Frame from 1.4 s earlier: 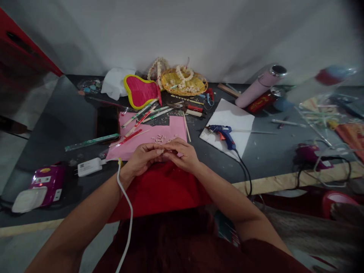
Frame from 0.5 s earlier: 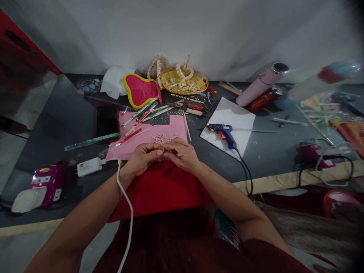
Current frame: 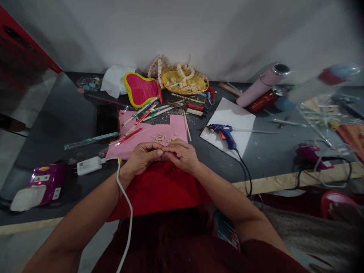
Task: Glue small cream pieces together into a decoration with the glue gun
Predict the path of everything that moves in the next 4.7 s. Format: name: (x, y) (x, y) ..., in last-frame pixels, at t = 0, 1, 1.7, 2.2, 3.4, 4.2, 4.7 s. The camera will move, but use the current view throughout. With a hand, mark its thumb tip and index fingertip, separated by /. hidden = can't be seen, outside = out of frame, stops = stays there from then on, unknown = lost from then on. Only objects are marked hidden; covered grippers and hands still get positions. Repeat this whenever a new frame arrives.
blue hot glue gun: (225, 130) (225, 130) (225, 130) (225, 130) (225, 130) (236, 123) (202, 129)
small cream glued decoration: (163, 150) (161, 147) (163, 150) (162, 150) (160, 146) (160, 146) (156, 141)
left hand: (163, 152)/(165, 150) (160, 147)/(162, 147) (162, 152)/(165, 149) (163, 150)/(166, 149) (158, 146)/(162, 146) (158, 147)/(161, 146) (155, 142)/(159, 142)
right hand: (166, 152)/(161, 150) (170, 148)/(163, 141) (166, 152)/(160, 148) (166, 151)/(160, 148) (194, 134)/(189, 129) (235, 128)/(235, 135) (195, 144)/(194, 136)

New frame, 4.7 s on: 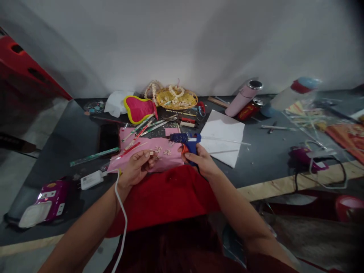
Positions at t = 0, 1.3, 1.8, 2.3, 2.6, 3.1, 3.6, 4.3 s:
blue hot glue gun: (189, 140) (179, 151) (179, 151) (179, 150) (196, 139) (216, 135) (213, 138) (213, 138)
right hand: (186, 154)/(185, 147) (179, 163)/(175, 162) unknown

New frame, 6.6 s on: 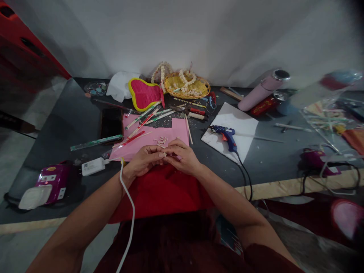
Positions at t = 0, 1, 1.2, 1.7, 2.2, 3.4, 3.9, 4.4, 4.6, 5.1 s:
blue hot glue gun: (227, 133) (227, 133) (229, 133) (227, 132) (233, 126) (189, 147) (189, 147) (193, 143) (195, 142) (231, 132)
small cream glued decoration: (166, 154) (161, 146) (162, 146) (162, 147) (161, 147) (157, 143) stops
left hand: (165, 156)/(168, 153) (160, 147)/(163, 147) (160, 148)/(165, 147) (160, 148)/(164, 148) (159, 147)/(163, 147) (156, 144)/(160, 143) stops
right hand: (165, 157)/(162, 152) (201, 139)/(198, 131) (231, 141)/(234, 138) (231, 142)/(232, 145) (220, 143)/(217, 136) (186, 157)/(182, 159) (186, 157)/(182, 159) unknown

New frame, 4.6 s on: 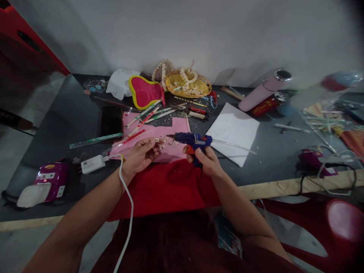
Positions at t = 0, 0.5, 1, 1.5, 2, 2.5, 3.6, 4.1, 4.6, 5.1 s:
blue hot glue gun: (197, 141) (232, 132) (229, 133) stops
small cream glued decoration: (157, 140) (158, 142) (157, 141) (158, 141) (161, 145) (162, 145) (164, 151) (164, 152) (164, 149) (163, 148)
left hand: (156, 142)/(161, 142) (158, 143)/(160, 143) (156, 142)/(160, 143) (157, 143)/(161, 142) (160, 146)/(163, 146) (161, 146)/(163, 148) (163, 152)/(164, 153) (163, 152)/(165, 153) (164, 150)/(166, 149) (162, 148)/(164, 148)
right hand: (197, 149)/(189, 151) (230, 131)/(229, 142) (185, 139)/(183, 138) (177, 139)/(175, 140) (167, 148)/(163, 147) (167, 149)/(163, 149) (167, 154)/(162, 150) (165, 156)/(163, 152) (169, 152)/(166, 142) (232, 139)/(237, 139)

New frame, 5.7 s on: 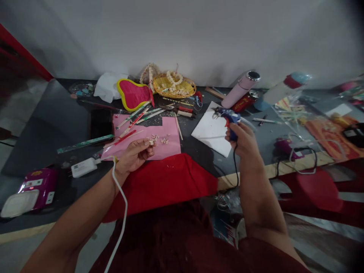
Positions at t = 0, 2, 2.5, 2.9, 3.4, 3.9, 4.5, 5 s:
blue hot glue gun: (231, 118) (178, 137) (179, 137) (210, 125) (208, 128) stops
right hand: (228, 125)/(227, 128) (180, 149)/(176, 142) (184, 146)/(180, 143) (209, 128)/(210, 135) (173, 138)/(170, 137) (166, 141)/(163, 141) (161, 143)/(157, 144) (161, 144)/(158, 144)

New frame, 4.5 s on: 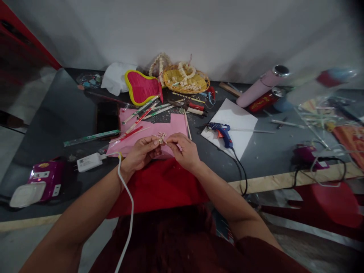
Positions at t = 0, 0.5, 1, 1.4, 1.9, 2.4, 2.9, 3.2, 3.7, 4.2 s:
right hand: (170, 144)/(165, 144) (169, 144)/(166, 144) (167, 146)/(165, 145) (169, 145)/(166, 145) (167, 149)/(163, 141) (165, 149)/(162, 145) (166, 149)/(163, 144) (168, 147)/(165, 148) (176, 140)/(174, 145) (164, 152)/(162, 147)

